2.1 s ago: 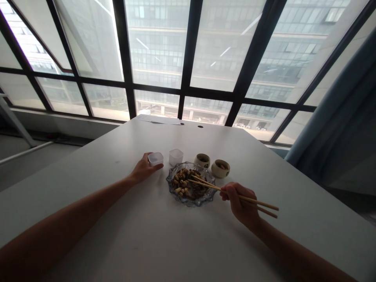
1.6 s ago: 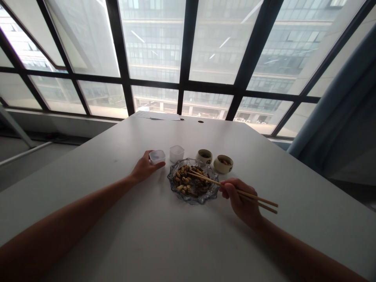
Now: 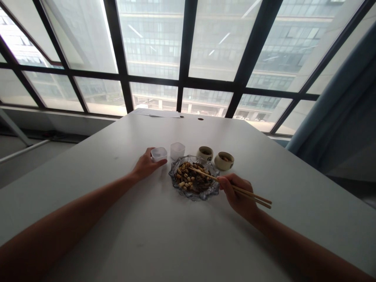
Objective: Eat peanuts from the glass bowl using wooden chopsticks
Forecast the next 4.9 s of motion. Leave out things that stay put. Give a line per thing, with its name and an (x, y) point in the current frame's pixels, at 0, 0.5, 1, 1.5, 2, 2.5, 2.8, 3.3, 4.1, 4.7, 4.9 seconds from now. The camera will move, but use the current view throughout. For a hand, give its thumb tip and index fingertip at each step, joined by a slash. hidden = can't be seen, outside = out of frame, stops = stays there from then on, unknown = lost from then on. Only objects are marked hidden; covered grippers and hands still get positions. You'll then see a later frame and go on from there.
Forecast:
pair of wooden chopsticks: (230, 186) (230, 185) (230, 185) (230, 182) (232, 180) (242, 185) (239, 190) (240, 181) (230, 161) (232, 161) (225, 166)
right hand: (220, 178)/(219, 185) (221, 178)/(218, 183) (221, 177)/(220, 184) (222, 175)/(219, 182) (230, 171)/(222, 177) (238, 175)/(229, 179) (233, 187)/(227, 186) (238, 176)/(228, 178) (226, 146)/(218, 163) (229, 148)/(222, 160) (215, 159)/(217, 171)

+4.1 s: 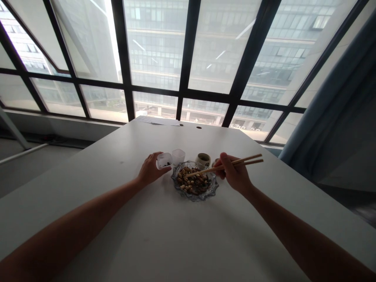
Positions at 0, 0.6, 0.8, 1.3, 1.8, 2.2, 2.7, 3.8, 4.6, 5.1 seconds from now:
pair of wooden chopsticks: (225, 166) (227, 167) (221, 172) (229, 172) (229, 169) (229, 167) (231, 168) (244, 160) (242, 161) (250, 158)
left hand: (169, 167)/(163, 154) (169, 166)/(161, 154) (169, 166)/(161, 154) (169, 167)/(162, 155) (169, 168)/(162, 155) (169, 168)/(162, 155) (170, 168)/(162, 156) (178, 159)/(172, 144) (210, 163)/(207, 149) (208, 164)/(199, 155)
right hand: (221, 153)/(215, 168) (224, 156)/(218, 166) (212, 165)/(214, 176) (217, 163)/(220, 176) (219, 160)/(221, 173) (221, 156)/(221, 169) (219, 162)/(223, 174) (233, 150)/(235, 165) (233, 151)/(233, 163) (247, 145)/(238, 160)

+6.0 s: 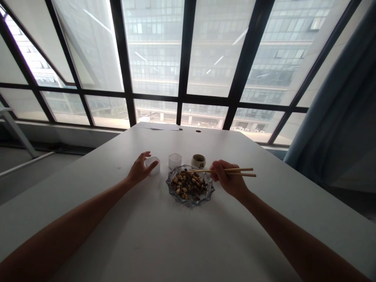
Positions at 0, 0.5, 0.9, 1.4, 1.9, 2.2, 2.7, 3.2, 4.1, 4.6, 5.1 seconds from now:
pair of wooden chopsticks: (220, 172) (222, 174) (219, 176) (219, 174) (219, 174) (220, 180) (225, 180) (222, 175) (219, 186) (225, 167) (232, 169)
left hand: (157, 160)/(150, 152) (162, 167)/(152, 156) (162, 168)/(154, 159) (162, 168)/(154, 159) (162, 168)/(154, 160) (162, 168)/(154, 160) (162, 168)/(155, 160) (162, 168)/(154, 160) (162, 168)/(154, 160) (163, 169)/(155, 159) (162, 171)/(156, 158)
right hand: (213, 162)/(212, 175) (215, 165)/(212, 174) (208, 168)/(212, 181) (210, 165)/(212, 177) (222, 162)/(217, 173) (219, 169)/(214, 179) (221, 164)/(220, 181) (210, 169)/(215, 180) (203, 184)/(211, 195) (222, 156)/(222, 166) (222, 159)/(224, 170)

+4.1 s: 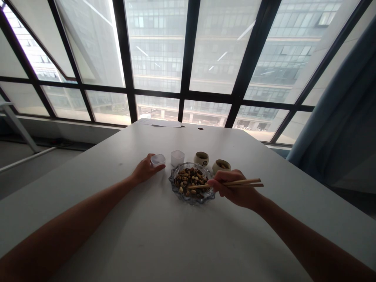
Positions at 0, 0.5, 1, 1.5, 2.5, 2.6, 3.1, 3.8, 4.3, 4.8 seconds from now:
pair of wooden chopsticks: (225, 185) (231, 165) (239, 167) (239, 166) (197, 169) (193, 170) (228, 166) stops
right hand: (208, 182)/(217, 194) (228, 154)/(227, 164) (229, 156)/(230, 168) (230, 155)/(231, 167) unknown

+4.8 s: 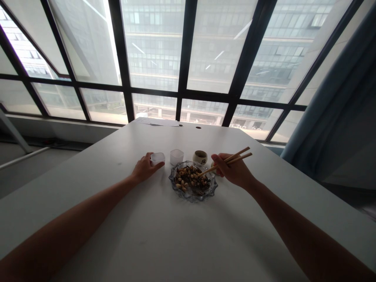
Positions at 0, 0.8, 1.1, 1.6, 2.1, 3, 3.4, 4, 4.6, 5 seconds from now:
pair of wooden chopsticks: (224, 164) (235, 182) (235, 183) (233, 183) (232, 191) (233, 192) (235, 186) (234, 184) (232, 193) (231, 180)
right hand: (212, 155)/(216, 169) (241, 169)/(235, 182) (243, 169)/(233, 181) (236, 173)/(227, 181) (226, 181)/(226, 191) (220, 185)/(222, 196) (228, 176)/(226, 186) (233, 171)/(228, 184) (222, 182)/(222, 196) (234, 169)/(230, 179)

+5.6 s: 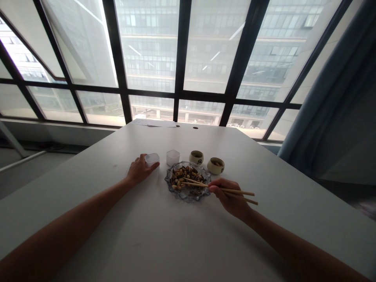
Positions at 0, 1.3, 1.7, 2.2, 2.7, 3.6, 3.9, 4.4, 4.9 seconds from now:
pair of wooden chopsticks: (219, 190) (235, 179) (209, 157) (230, 169) (218, 172) (222, 186) (222, 185) (220, 184) (222, 178)
translucent plastic cup with dark bits: (152, 160) (149, 158) (149, 158) (149, 158) (149, 158) (159, 164) (160, 164) (158, 162) (158, 161)
translucent plastic cup with pale nuts: (173, 157) (179, 150) (180, 152) (178, 158) stops
left hand: (157, 163)/(148, 156) (176, 158)/(182, 143) (181, 159)/(181, 143) (183, 160)/(178, 152) (177, 158)/(175, 152) (163, 170)/(159, 155) (163, 171)/(160, 156) (160, 168)/(154, 154) (160, 167)/(154, 155)
right hand: (209, 186)/(209, 190) (230, 171)/(226, 179) (205, 152)/(204, 158) (221, 155)/(223, 173) (209, 162)/(212, 178) (216, 175)/(212, 186) (216, 177)/(213, 187) (213, 177)/(212, 186) (225, 167)/(218, 177)

